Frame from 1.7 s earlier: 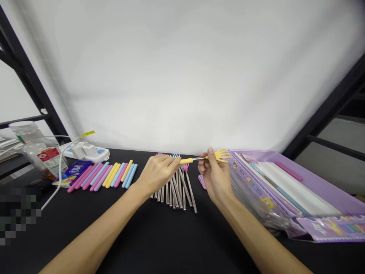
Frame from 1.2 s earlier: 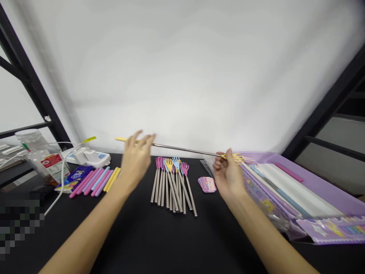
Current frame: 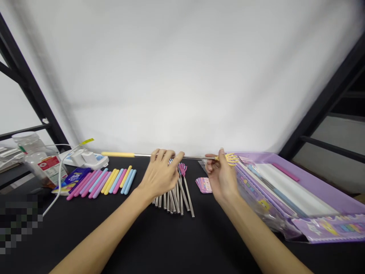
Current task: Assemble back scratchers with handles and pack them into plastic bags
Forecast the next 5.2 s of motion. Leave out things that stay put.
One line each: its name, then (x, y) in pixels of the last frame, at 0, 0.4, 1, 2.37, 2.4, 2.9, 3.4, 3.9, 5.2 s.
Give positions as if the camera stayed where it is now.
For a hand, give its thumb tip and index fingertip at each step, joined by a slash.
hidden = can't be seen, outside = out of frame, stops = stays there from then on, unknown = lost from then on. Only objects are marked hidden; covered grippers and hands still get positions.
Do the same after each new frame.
yellow telescopic back scratcher: (170, 158) (190, 154) (188, 152) (180, 156) (181, 156) (187, 158) (202, 157) (193, 165) (190, 161)
left hand: (176, 165)/(183, 152) (162, 158)/(163, 154) (159, 155)/(160, 150) (175, 166)/(178, 153) (175, 167)/(180, 154) (179, 168)/(185, 153) (174, 164)/(174, 162) (178, 172)/(185, 164) (194, 168)/(194, 173)
right hand: (221, 147)/(213, 156) (240, 147)/(227, 155) (236, 144)/(223, 153) (228, 146)/(215, 154) (226, 146)/(213, 155) (219, 149)/(205, 156) (237, 144)/(222, 154) (199, 157)/(196, 173) (213, 158)/(215, 164)

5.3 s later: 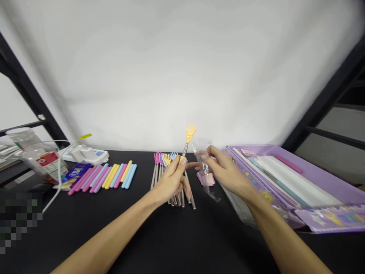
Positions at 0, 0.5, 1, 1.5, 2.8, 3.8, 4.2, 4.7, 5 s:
yellow telescopic back scratcher: (184, 152) (165, 149) (172, 149) (173, 168) (178, 162) (191, 160) (189, 165) (195, 162) (202, 157)
clear plastic bag: (206, 172) (182, 170) (199, 150) (208, 150) (209, 154) (206, 151) (231, 151) (236, 146) (232, 141)
left hand: (189, 159)/(189, 167) (182, 157)/(172, 160) (170, 150)/(171, 164) (173, 169)/(168, 179) (172, 164)/(178, 160) (184, 168)/(181, 145) (184, 173)/(189, 164) (184, 168)/(181, 160) (187, 177)/(188, 174)
right hand: (201, 156)/(203, 162) (182, 175)/(192, 172) (192, 166)/(194, 173) (203, 152)/(197, 159) (210, 146)/(203, 159) (202, 151)/(194, 164) (187, 170)/(187, 188) (199, 156)/(197, 158) (203, 154)/(201, 159)

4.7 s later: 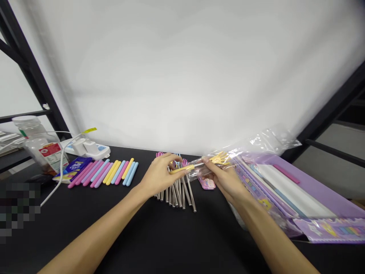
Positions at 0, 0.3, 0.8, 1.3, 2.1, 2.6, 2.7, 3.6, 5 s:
yellow telescopic back scratcher: (200, 164) (207, 161) (213, 155) (212, 155) (188, 202) (186, 219) (186, 223) (187, 228) (183, 231)
clear plastic bag: (242, 152) (238, 147) (219, 153) (215, 154) (191, 208) (189, 218) (190, 220) (190, 221) (186, 226)
pink label card: (209, 183) (209, 183) (209, 183) (209, 183) (209, 183) (209, 183) (209, 183) (206, 168) (192, 171)
left hand: (188, 170)/(184, 162) (191, 178)/(192, 176) (196, 179)/(191, 181) (195, 184)/(193, 185) (179, 154)/(176, 150) (188, 174)/(183, 151) (190, 178)/(185, 154) (193, 183)/(190, 158) (194, 187)/(192, 159)
right hand: (204, 159)/(202, 161) (208, 157)/(205, 162) (204, 158)/(199, 158) (206, 158)/(200, 159) (189, 216)/(191, 219) (204, 185)/(204, 171) (205, 191)/(206, 172) (204, 176)/(201, 159) (197, 171)/(193, 163)

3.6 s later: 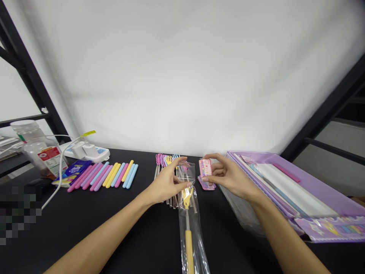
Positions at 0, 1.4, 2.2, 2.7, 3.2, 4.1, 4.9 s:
yellow telescopic back scratcher: (188, 230) (183, 234) (182, 237) (184, 240) (180, 239) (184, 238) (186, 236)
clear plastic bag: (191, 223) (186, 228) (184, 232) (187, 232) (183, 233) (186, 233) (188, 232)
pink label card: (205, 169) (192, 172) (189, 172) (189, 176) (189, 174) (193, 175) (193, 177)
left hand: (193, 183)/(190, 159) (194, 188)/(192, 159) (194, 190)/(192, 159) (196, 193)/(192, 159) (195, 192)/(189, 157) (198, 190)/(189, 166) (197, 190)/(191, 165)
right hand: (204, 177)/(201, 159) (197, 171)/(193, 164) (194, 169)/(195, 165) (194, 169)/(196, 165) (194, 170)/(194, 166) (198, 168)/(197, 163) (194, 175)/(191, 171)

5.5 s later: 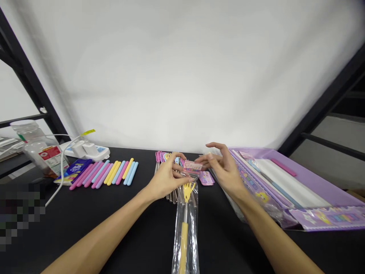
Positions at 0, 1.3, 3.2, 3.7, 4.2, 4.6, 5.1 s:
yellow telescopic back scratcher: (185, 224) (269, 185) (261, 176) stops
clear plastic bag: (186, 221) (266, 180) (259, 173) stops
pink label card: (192, 167) (246, 151) (242, 152) stops
left hand: (195, 180)/(187, 162) (257, 169)/(261, 166) unknown
right hand: (205, 156)/(205, 148) (259, 176)/(253, 168) (195, 160)/(192, 162) (194, 161)/(192, 163) (192, 165)/(191, 168) (188, 168)/(186, 172) (188, 174)/(189, 177)

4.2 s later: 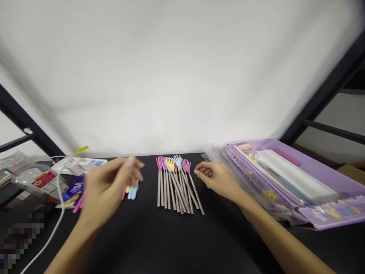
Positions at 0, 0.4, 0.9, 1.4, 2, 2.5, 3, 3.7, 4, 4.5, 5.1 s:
light blue handle grip: (135, 190) (135, 190) (143, 183) (169, 164) (174, 177) (171, 175) (176, 179) (173, 179) (172, 182) (141, 171) (106, 172)
telescopic metal rod with blue claw: (186, 182) (186, 182) (186, 182) (187, 183) (223, 158) (220, 161) (211, 170) (196, 170) (192, 174) (186, 163) (172, 161)
right hand: (196, 171)/(195, 174) (193, 175)/(191, 179) (193, 180)/(194, 182) (191, 188)/(189, 179) (205, 162)/(206, 160) (204, 166)/(204, 165) (190, 178)/(193, 173) (197, 169)/(199, 168) (192, 174)/(194, 172) (205, 161)/(209, 159) (207, 159)/(210, 157)

